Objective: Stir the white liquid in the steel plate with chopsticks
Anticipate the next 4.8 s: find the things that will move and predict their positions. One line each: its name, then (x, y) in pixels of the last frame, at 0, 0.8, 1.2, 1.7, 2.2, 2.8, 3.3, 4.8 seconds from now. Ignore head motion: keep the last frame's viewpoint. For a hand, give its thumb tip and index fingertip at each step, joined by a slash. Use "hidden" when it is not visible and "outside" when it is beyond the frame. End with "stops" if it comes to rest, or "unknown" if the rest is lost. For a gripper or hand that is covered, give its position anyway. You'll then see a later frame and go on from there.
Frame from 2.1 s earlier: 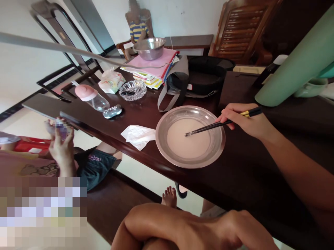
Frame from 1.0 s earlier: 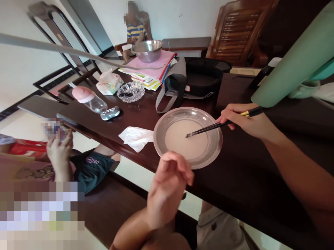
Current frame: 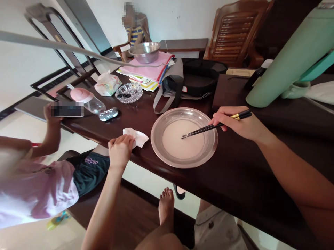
left hand: (133, 139)/(133, 140) (133, 138)/(126, 140) stops

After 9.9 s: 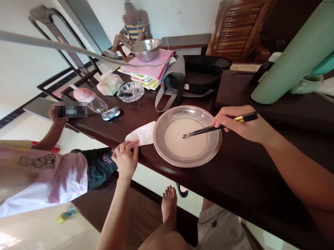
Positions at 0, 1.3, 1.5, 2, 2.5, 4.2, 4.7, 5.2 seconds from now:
black chopsticks with gold band: (219, 126) (221, 125) (222, 121) (221, 126) (219, 127) (229, 117) (226, 120) (220, 125)
white paper tissue: (141, 135) (152, 188) hidden hidden hidden (130, 193) (133, 132) (139, 131)
left hand: (136, 145)/(136, 142) (137, 152)/(133, 149) (128, 159)/(128, 158) (152, 170)/(154, 173) (159, 179)/(162, 178) (125, 193)/(121, 191) (125, 128)/(123, 127) (142, 142)/(139, 139)
right hand: (214, 116)/(217, 127) (215, 115)/(218, 128) (217, 111)/(219, 124) (216, 115)/(217, 127) (215, 117)/(217, 129) (220, 107)/(221, 120) (220, 107)/(221, 120) (217, 110)/(218, 122)

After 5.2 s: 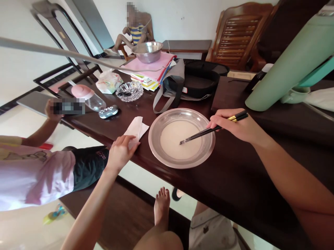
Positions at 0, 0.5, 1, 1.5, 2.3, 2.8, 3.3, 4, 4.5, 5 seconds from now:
black chopsticks with gold band: (213, 129) (223, 121) (218, 123) (221, 119) (218, 123) (219, 121) (211, 131) (215, 128) (209, 130) (213, 133)
white paper tissue: (135, 131) (133, 134) (131, 130) (116, 113) (149, 135) (145, 139) stops
left hand: (138, 142)/(135, 139) (122, 136)/(120, 136) (122, 132)/(122, 127) (114, 123)/(113, 120) (151, 140)/(157, 133) unknown
right hand: (211, 115)/(212, 126) (213, 113)/(214, 124) (213, 113)/(215, 124) (216, 110)/(217, 121) (215, 111)/(216, 123) (212, 113)/(213, 124) (207, 120)/(209, 131) (208, 119)/(211, 129) (207, 122)/(209, 132) (208, 122)/(210, 133)

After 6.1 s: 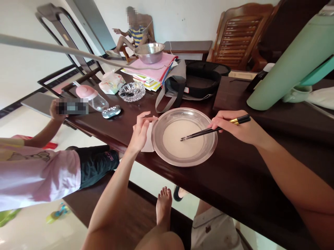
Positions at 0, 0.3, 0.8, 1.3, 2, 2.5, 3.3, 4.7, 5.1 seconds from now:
black chopsticks with gold band: (215, 129) (216, 131) (220, 127) (219, 128) (216, 128) (217, 127) (220, 123) (211, 130) (212, 127)
white paper tissue: (148, 140) (149, 138) (145, 135) (137, 125) (137, 130) stops
silver pill blister pack: (111, 112) (111, 112) (111, 112) (111, 112) (115, 108) (128, 109) (132, 120) stops
left hand: (147, 121)/(149, 115) (150, 135)/(153, 132) (144, 132)/(143, 135) (135, 125)/(132, 126) (121, 111)/(110, 105) (129, 114)/(123, 106) (134, 135)/(134, 137) unknown

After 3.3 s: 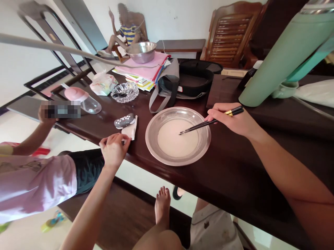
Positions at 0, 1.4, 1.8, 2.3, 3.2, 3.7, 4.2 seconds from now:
black chopsticks with gold band: (211, 122) (203, 129) (204, 126) (209, 123) (207, 123) (210, 123) hidden

